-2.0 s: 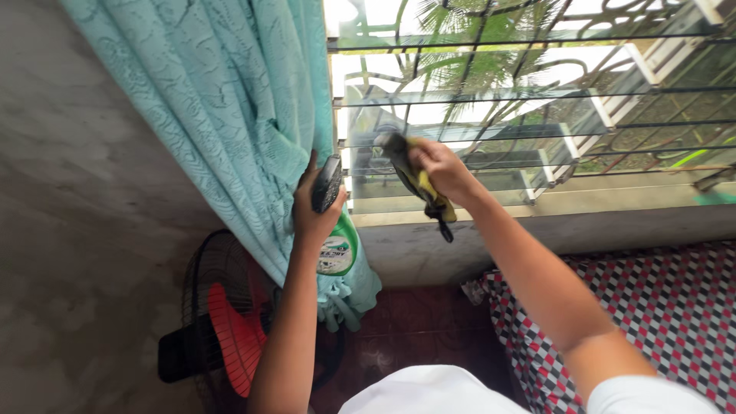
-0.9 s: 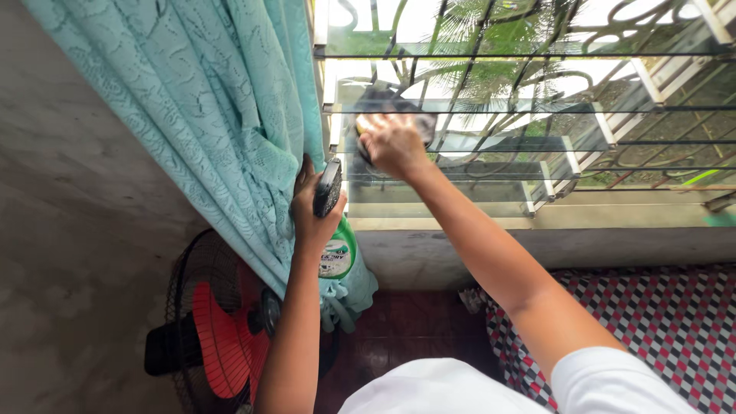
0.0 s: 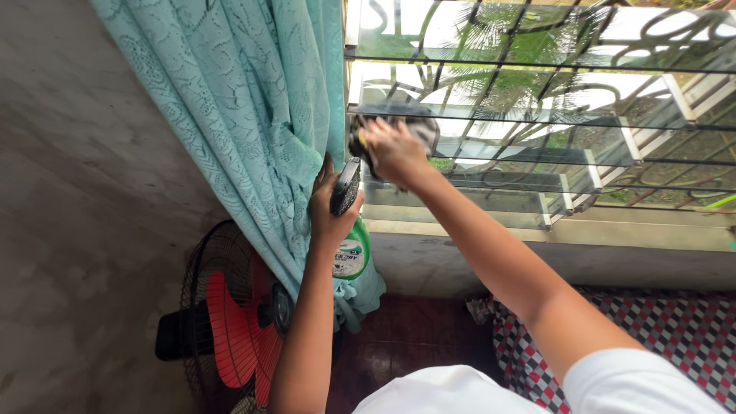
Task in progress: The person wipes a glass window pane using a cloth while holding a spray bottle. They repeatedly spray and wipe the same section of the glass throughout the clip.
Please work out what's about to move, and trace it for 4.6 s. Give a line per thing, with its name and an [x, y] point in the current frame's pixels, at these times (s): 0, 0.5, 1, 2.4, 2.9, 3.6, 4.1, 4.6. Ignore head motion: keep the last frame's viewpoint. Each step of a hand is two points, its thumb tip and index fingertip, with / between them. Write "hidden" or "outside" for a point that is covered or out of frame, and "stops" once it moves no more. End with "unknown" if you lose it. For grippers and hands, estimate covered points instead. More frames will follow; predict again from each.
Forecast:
green spray bottle: [348, 236] [350, 236] [355, 240] [373, 241] [363, 253] [353, 254] [375, 245] [361, 250]
gray and yellow cloth: [394, 135] [403, 134] [526, 148] [563, 137] [386, 132] [379, 134] [574, 144] [382, 119]
left hand: [359, 192]/[353, 173] [358, 189]/[349, 168] [362, 199]/[354, 176] [381, 204]/[368, 182] [369, 215]/[354, 192] [355, 216]/[322, 181] [380, 210]/[352, 172] [364, 213]/[349, 195]
right hand: [372, 149]/[361, 131] [389, 148]/[379, 139] [475, 142]/[479, 142] [534, 142]/[530, 140] [363, 147]/[357, 139] [371, 165]/[355, 147] [549, 147]/[543, 141] [360, 137]/[356, 134]

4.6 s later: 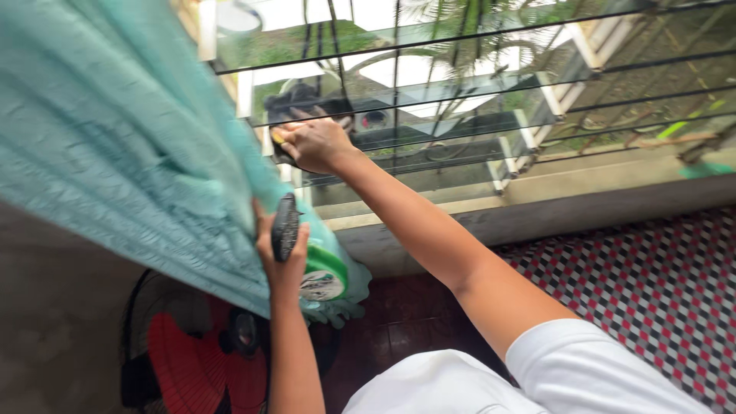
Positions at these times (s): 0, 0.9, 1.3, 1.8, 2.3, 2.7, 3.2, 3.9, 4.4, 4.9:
green spray bottle: [312, 262] [342, 255] [350, 247] [309, 254] [317, 264] [313, 265] [313, 267] [318, 266] [367, 260] [470, 231]
gray and yellow cloth: [308, 120] [371, 115] [523, 105] [320, 122] [342, 118] [317, 137] [307, 113] [514, 102] [393, 119] [558, 212]
left hand: [306, 224]/[288, 209] [345, 210]/[334, 196] [351, 206]/[334, 189] [302, 218]/[287, 204] [312, 225]/[296, 205] [308, 225]/[296, 212] [309, 230]/[271, 202] [314, 231]/[275, 201] [372, 216]/[365, 201] [493, 168]/[479, 172]
right hand: [289, 144]/[286, 141] [355, 136]/[351, 131] [496, 107]/[497, 103] [284, 142]/[281, 132] [313, 141]/[307, 127] [298, 166]/[283, 156] [287, 141]/[285, 137] [462, 103]/[465, 109] [386, 124]/[371, 119] [588, 209]/[582, 200]

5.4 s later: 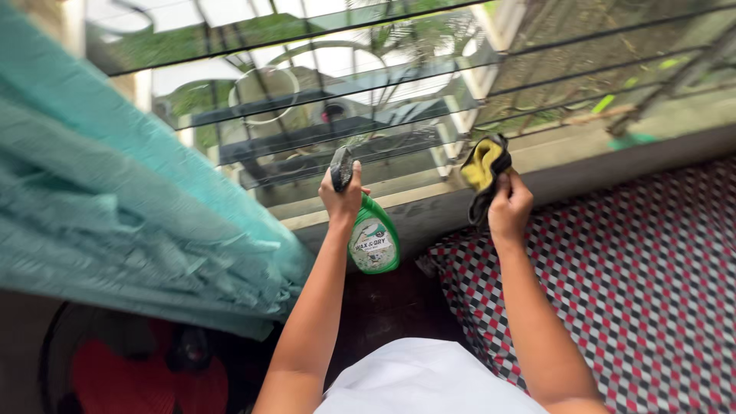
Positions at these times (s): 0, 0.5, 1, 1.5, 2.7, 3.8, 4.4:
green spray bottle: [367, 225] [288, 249] [250, 259] [258, 253] [265, 248] stops
gray and yellow cloth: [485, 173] [439, 117] [307, 143] [431, 120] [422, 123] [446, 118] [403, 130]
left hand: [357, 161]/[353, 165] [269, 189]/[268, 189] [243, 217]/[225, 194] [253, 213]/[230, 189] [258, 209]/[230, 185] stops
right hand: [504, 174]/[497, 166] [416, 130]/[418, 111] [287, 165]/[283, 160] [397, 120]/[401, 97] [389, 126]/[393, 119] [423, 123]/[429, 120] [381, 140]/[376, 137]

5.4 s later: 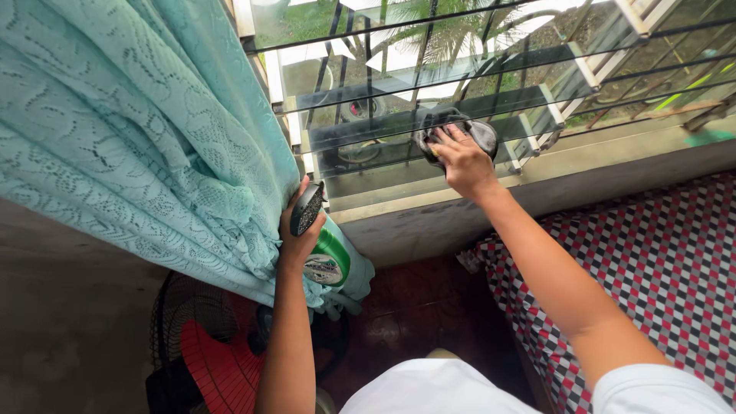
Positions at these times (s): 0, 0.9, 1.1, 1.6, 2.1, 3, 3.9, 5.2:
gray and yellow cloth: [455, 136] [363, 154] [352, 156] [386, 153] [350, 134] [355, 150] [494, 123] [499, 124]
right hand: [440, 157]/[427, 147] [364, 179]/[341, 172] [352, 184]/[336, 175] [377, 176]/[358, 170] [339, 163]/[323, 155] [349, 175]/[337, 166] [463, 115]/[472, 99] [486, 138]/[477, 137]

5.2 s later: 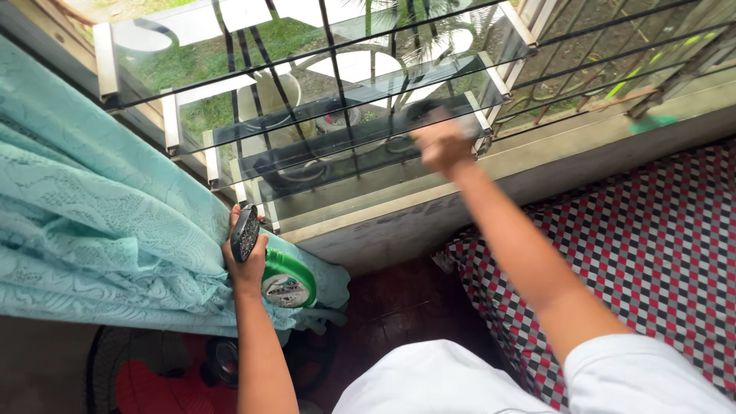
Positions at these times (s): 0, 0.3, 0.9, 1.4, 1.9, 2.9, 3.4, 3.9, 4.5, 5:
green spray bottle: [276, 269] [281, 270] [279, 270] [277, 268] [277, 270] [275, 269] [271, 266] [275, 266] [276, 264] [293, 266]
gray and yellow cloth: [439, 125] [417, 132] [458, 126] [317, 169] [347, 164] [295, 178] [454, 138] [397, 134] [373, 151] [410, 136]
left hand: [263, 235]/[240, 205] [266, 232]/[256, 210] [263, 231]/[244, 199] [263, 237]/[240, 201] [269, 242]/[245, 204] [269, 241]/[247, 203] [258, 241]/[238, 204] [269, 240]/[237, 202] [276, 230]/[254, 203] [300, 230]/[295, 214]
right hand: [428, 141]/[420, 140] [381, 134]/[383, 120] [425, 132]/[432, 141] [322, 194]/[303, 189] [340, 191]/[322, 184] [293, 202]/[276, 195] [418, 142]/[420, 137] [383, 151]/[367, 146] [362, 172]/[347, 164] [377, 143]/[384, 119]

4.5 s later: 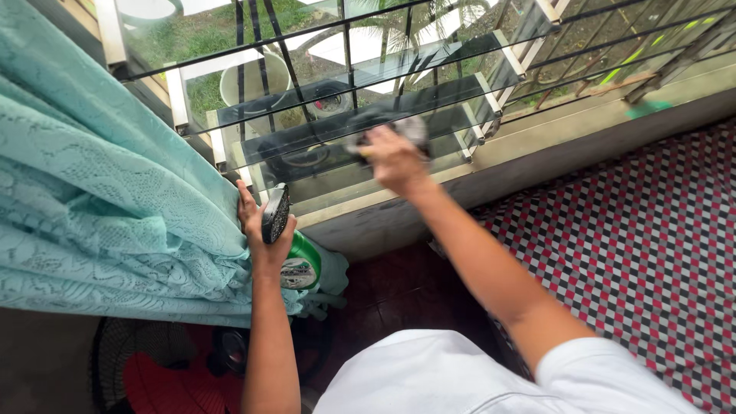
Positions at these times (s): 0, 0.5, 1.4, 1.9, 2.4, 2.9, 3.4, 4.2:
green spray bottle: [292, 252] [309, 254] [304, 253] [307, 248] [305, 256] [297, 260] [298, 262] [297, 266]
gray and yellow cloth: [390, 137] [425, 122] [437, 128] [377, 131] [448, 108] [422, 121] [303, 142] [299, 143]
left hand: [291, 218]/[268, 190] [315, 217]/[310, 201] [304, 218]/[301, 199] [308, 215]/[305, 197] [304, 222]/[300, 201] [291, 225]/[253, 189] [298, 228]/[275, 192] [297, 228]/[293, 211]
right hand: [379, 159]/[363, 151] [392, 129]/[400, 105] [428, 143]/[410, 137] [365, 157]/[357, 155] [413, 125]/[412, 114] [407, 139]/[389, 133] [293, 169]/[278, 158] [291, 165]/[271, 155]

